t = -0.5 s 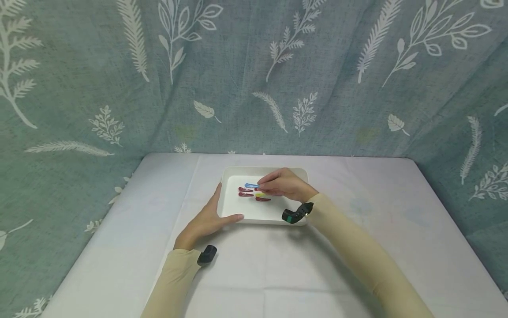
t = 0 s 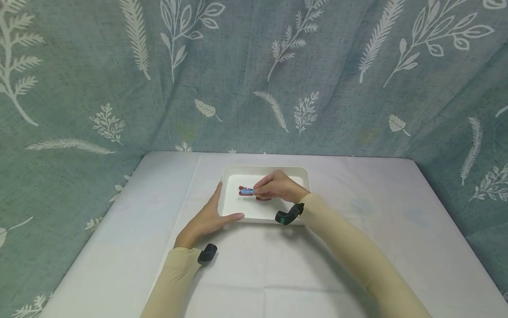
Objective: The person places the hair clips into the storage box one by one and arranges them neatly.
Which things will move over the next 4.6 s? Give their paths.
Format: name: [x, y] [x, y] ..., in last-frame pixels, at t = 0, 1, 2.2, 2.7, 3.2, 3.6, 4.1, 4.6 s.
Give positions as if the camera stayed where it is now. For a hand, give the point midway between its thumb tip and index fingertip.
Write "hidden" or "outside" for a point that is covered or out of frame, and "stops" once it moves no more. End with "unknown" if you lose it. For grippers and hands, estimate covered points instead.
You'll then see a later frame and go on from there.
right hand: [245, 191] [243, 196] [242, 196] [247, 189] [268, 182] [294, 182] [321, 184] [331, 195]

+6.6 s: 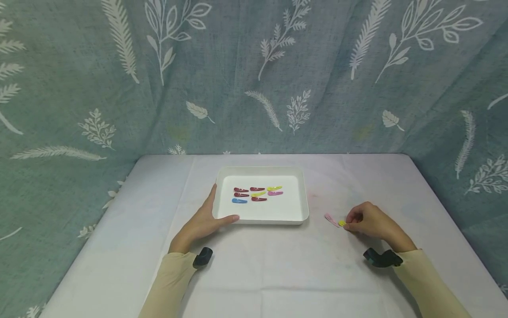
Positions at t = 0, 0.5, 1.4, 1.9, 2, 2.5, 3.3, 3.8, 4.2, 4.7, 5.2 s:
yellow hair clip: [344, 224] [344, 221] [344, 219] [345, 219] [345, 218] [343, 213] [332, 201] [318, 193] [309, 188] [299, 183] [288, 182]
right hand: [335, 227] [337, 223] [335, 220] [336, 217] [337, 216] [335, 211] [327, 200] [315, 192] [306, 188] [295, 182] [285, 181]

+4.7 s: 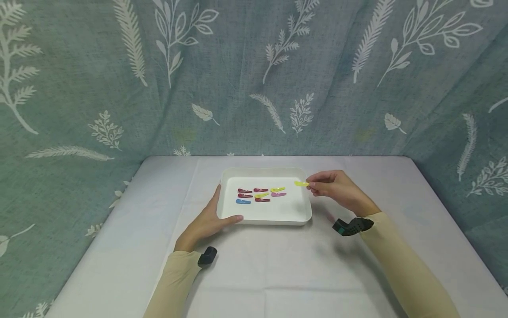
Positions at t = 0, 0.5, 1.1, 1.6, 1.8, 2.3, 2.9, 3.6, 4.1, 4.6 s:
yellow hair clip: [302, 184] [292, 183] [287, 190] [282, 193] [281, 196] [281, 197] stops
right hand: [298, 184] [289, 182] [282, 186] [278, 188] [278, 189] [276, 191] [277, 194] [277, 194] [287, 179] [309, 184]

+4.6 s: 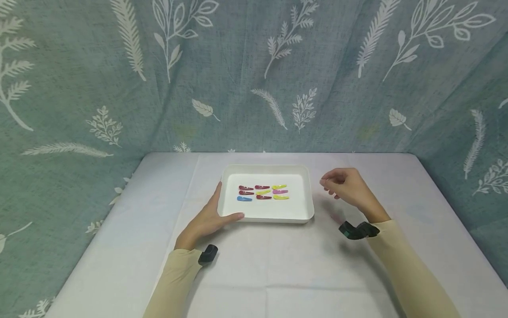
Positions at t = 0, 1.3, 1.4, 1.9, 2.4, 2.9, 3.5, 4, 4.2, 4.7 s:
light pink hair clip: hidden [336, 219] [336, 218] [335, 221] [336, 219] [336, 219] [337, 214] [338, 211] [337, 208] [335, 205]
right hand: [311, 182] [332, 221] [332, 222] [333, 223] [333, 223] [333, 223] [335, 214] [333, 208] [333, 207] [331, 203]

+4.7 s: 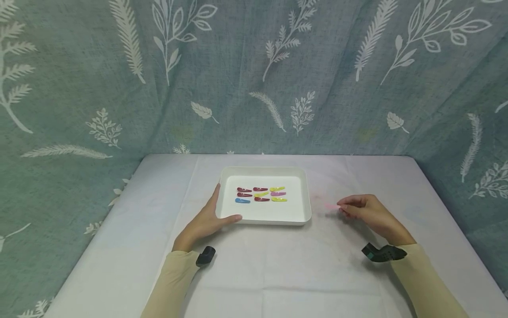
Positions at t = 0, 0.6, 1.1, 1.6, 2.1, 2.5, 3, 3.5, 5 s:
light pink hair clip: [333, 208] [321, 200] [298, 195] [283, 193] [271, 194] [264, 197] [262, 202] [262, 206] [262, 208]
right hand: [328, 205] [319, 201] [294, 195] [281, 193] [268, 194] [262, 197] [258, 201] [257, 203] [259, 205]

